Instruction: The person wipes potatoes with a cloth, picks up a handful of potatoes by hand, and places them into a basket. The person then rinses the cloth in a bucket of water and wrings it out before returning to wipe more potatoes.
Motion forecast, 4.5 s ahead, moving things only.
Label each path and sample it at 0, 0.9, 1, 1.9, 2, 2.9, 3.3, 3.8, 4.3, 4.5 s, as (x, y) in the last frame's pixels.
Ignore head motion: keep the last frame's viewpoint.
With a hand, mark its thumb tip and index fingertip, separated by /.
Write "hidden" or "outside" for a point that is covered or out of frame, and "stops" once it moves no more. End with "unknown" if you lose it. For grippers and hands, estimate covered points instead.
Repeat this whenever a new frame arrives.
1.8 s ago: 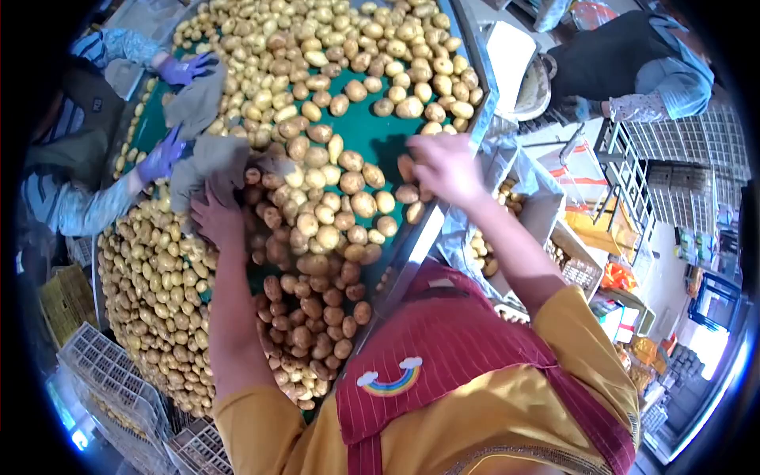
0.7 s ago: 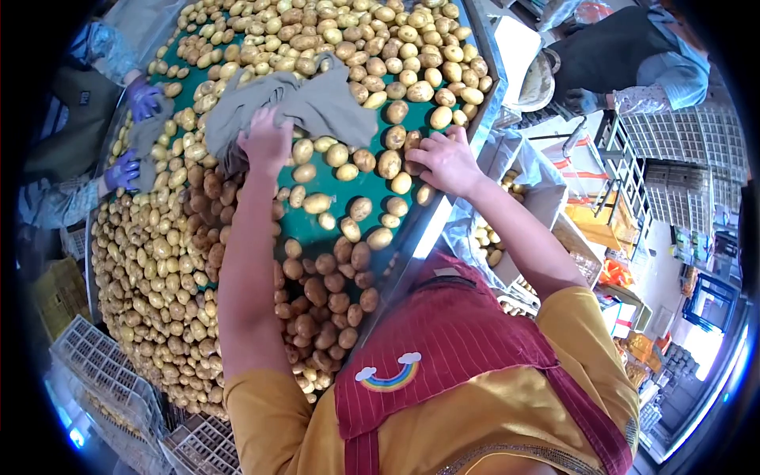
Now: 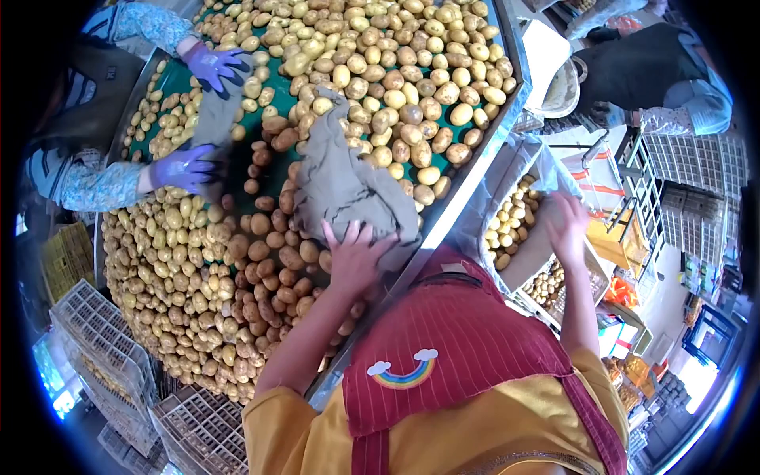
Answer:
grey-brown wiping cloth: (350, 190) (292, 219) (320, 202) (274, 82) (264, 160) (325, 167) (338, 177) (336, 102) (319, 96) (329, 82)
left hand: (374, 256)/(391, 237) (266, 265)/(273, 253) (333, 253)/(336, 230) (191, 142)/(191, 86) (248, 208)/(240, 153) (329, 240)/(336, 218) (321, 260)/(327, 232) (334, 166)/(333, 126) (268, 144)/(274, 118) (301, 153)/(311, 123)
right hand: (549, 220)/(553, 195) (567, 265)/(566, 220) (527, 243)/(528, 186) (416, 5)/outside (417, 102)/(389, 65) (390, 226)/(348, 200) (398, 237)/(372, 220) (357, 115)/(358, 78) (407, 87)/(408, 73) (437, 79)/(438, 75)

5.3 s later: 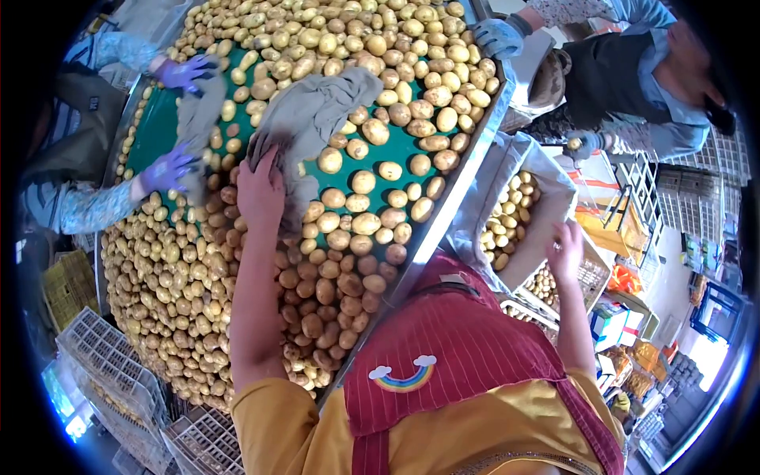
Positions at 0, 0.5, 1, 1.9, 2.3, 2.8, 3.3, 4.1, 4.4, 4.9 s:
grey-brown wiping cloth: (303, 125) (219, 225) (234, 231) (216, 218) stops
handful of small brownish potatoes: hidden hidden hidden hidden hidden (394, 128) (386, 153) (374, 192) (389, 186) (383, 188)
left hand: (273, 172)/(275, 148) (174, 298)/(163, 279) (266, 294)/(257, 273) (294, 218)/(279, 193) (289, 140)/(282, 118) (298, 132)/(295, 116) (250, 170)/(251, 163) (351, 184)/(343, 162) (322, 148)/(315, 134) (353, 184)/(334, 169)
right hand: (551, 243)/(555, 222) (409, 139)/(394, 124) (412, 182)/(412, 171) (343, 99)/(334, 94) (347, 109)/(341, 104) (395, 120)/(386, 119) (327, 138)/(326, 131) (388, 164)/(354, 154) (413, 156)/(382, 151) (427, 155)/(388, 143)

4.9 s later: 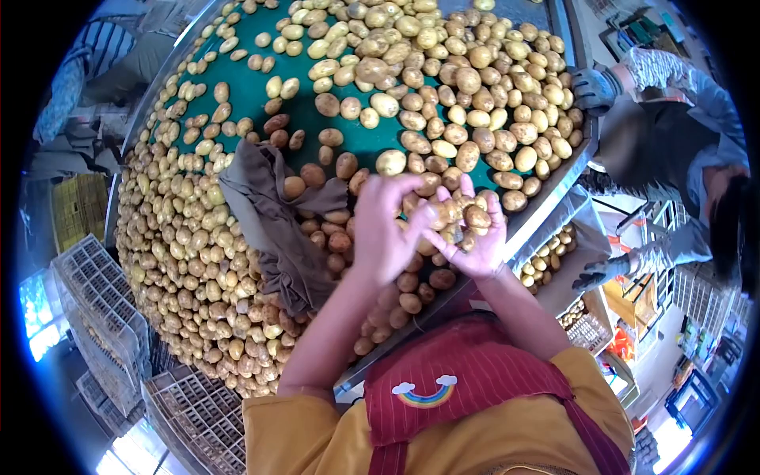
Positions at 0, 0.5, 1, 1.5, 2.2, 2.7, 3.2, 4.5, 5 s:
grey-brown wiping cloth: (273, 226) (273, 226) (273, 226) (273, 226) (273, 226) (273, 226) (273, 226) (319, 202) (401, 208)
handful of small brownish potatoes: (455, 217) (442, 223) (435, 236) (449, 240) (479, 208) (466, 233) (552, 333) hidden hidden
left hand: (430, 207)/(415, 186) (381, 168)/(369, 160) (305, 141)/(298, 130) (401, 103)/(402, 93) (415, 114)/(407, 105) (454, 240)/(442, 191) (469, 289)/(472, 253) (328, 188)/(321, 164) (424, 257)/(436, 216)
right hand: (508, 199)/(473, 173) (477, 191)/(438, 177) (471, 203)/(432, 194) (485, 210)/(450, 205) (519, 188)/(490, 169) (494, 210)/(457, 188) (576, 329)/(571, 311) (541, 308)/(542, 301) (469, 141)/(465, 125)

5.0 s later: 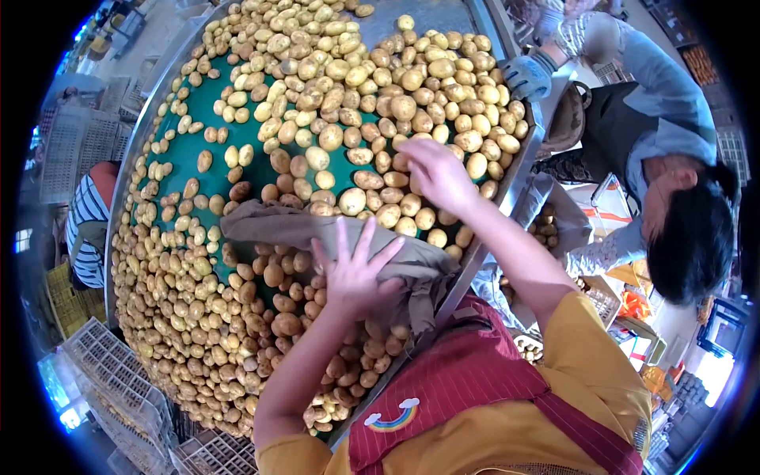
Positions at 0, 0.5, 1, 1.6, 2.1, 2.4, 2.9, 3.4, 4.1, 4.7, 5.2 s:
grey-brown wiping cloth: (356, 247) (349, 216) (362, 257) (366, 266) (368, 301) (364, 314) (360, 318) (360, 318) (379, 287) (368, 288) (331, 202)
small handful of tan potatoes: hidden hidden (392, 173) (512, 320) hidden hidden hidden hidden hidden hidden hidden
pale yellow potato: hidden hidden hidden hidden hidden hidden (351, 193) (451, 308) hidden hidden hidden
left hand: (398, 283)/(399, 243) (387, 213)/(373, 183) (383, 279)/(366, 254) (346, 292)/(345, 255) (384, 334)/(360, 321) (380, 358)/(359, 339) (340, 283)/(332, 282) (434, 292)/(428, 284) (369, 322)/(384, 295) (357, 341)/(363, 313) (324, 231)/(331, 208)
right hand: (410, 166)/(403, 152) (381, 126)/(369, 117) (410, 153)/(381, 155) (513, 312)/(504, 304) (542, 309)/(538, 308) (396, 203)/(396, 194) (362, 205)/(353, 179) (445, 323)/(450, 289) (555, 311)/(550, 309) (452, 299)/(439, 276) (352, 238)/(348, 187)

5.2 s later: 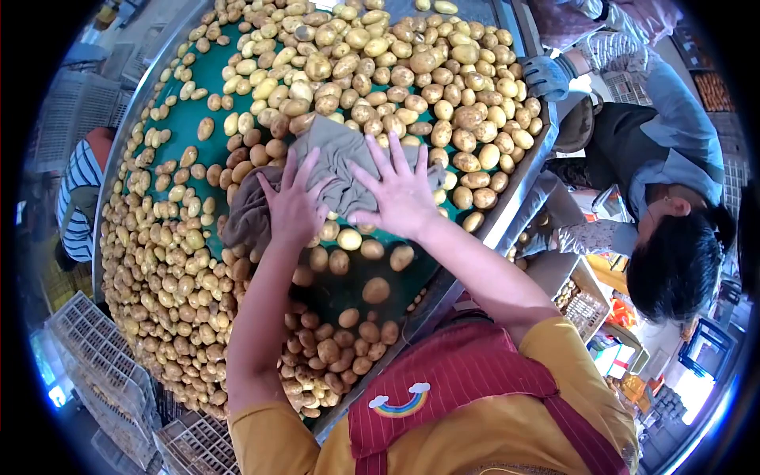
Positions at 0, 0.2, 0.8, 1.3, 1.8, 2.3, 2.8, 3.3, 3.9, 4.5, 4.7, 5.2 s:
grey-brown wiping cloth: (332, 178) (345, 231) (360, 172) (348, 56) (358, 184) (304, 181) (349, 222) (335, 186) (351, 176) (280, 201) (283, 203) (382, 276)
handful of brown potatoes: hidden hidden hidden hidden hidden hidden hidden hidden hidden (446, 91) (443, 104) (431, 146)
left hand: (323, 208)/(332, 185) (333, 277)/(341, 256) (291, 206)/(302, 175) (321, 86)/(344, 48) (328, 271)/(361, 247) (270, 251)/(272, 237) (361, 247)/(388, 241) (354, 270)/(357, 241) (349, 207)/(341, 185) (267, 218)/(259, 206) (273, 231)/(267, 212) (335, 192)/(328, 175)
right hand: (353, 216)/(353, 164) (404, 269)/(377, 241) (463, 177)/(431, 123) (394, 67)/(384, 44) (418, 264)/(395, 233) (357, 261)/(333, 234) (419, 27)/(425, 18) (506, 92)/(508, 91) (438, 118)/(443, 103) (433, 69)/(430, 69) (384, 69)/(378, 70) (437, 116)/(419, 121)

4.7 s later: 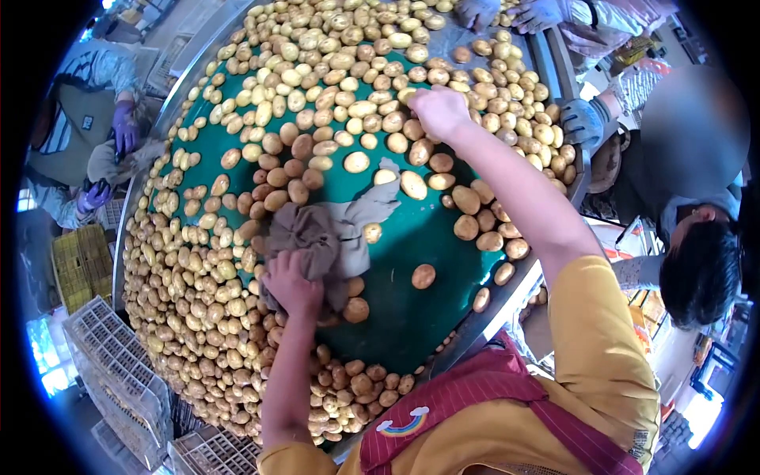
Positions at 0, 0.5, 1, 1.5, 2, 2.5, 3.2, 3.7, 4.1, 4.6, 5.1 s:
grey-brown wiping cloth: (321, 243) (417, 320) stops
handful of brown potatoes: (488, 158) (478, 208) (552, 345) hidden hidden hidden hidden hidden hidden hidden hidden
handful of yellow potatoes: hidden hidden hidden hidden (504, 292) (488, 268) (462, 230) (453, 210) (474, 210) (508, 221) (505, 258)
left hand: (311, 272)/(306, 254) (381, 246)/(374, 230) (363, 152)/(351, 133) (384, 200)/(381, 187) (456, 242)/(458, 219) (447, 240)/(446, 227) (389, 144)/(373, 126) (426, 176)/(419, 164) (366, 81)/(372, 70) (356, 93)/(358, 80) (493, 236)/(489, 204)
right hand: (427, 111)/(420, 111) (486, 178)/(467, 181) (564, 328)/(549, 331) (594, 349)/(582, 347) (514, 264)/(506, 286) (434, 140)/(434, 133) (485, 204)/(456, 194) (467, 182)/(443, 164) (498, 187)/(467, 172) (536, 207)/(507, 184) (536, 239)/(506, 217)

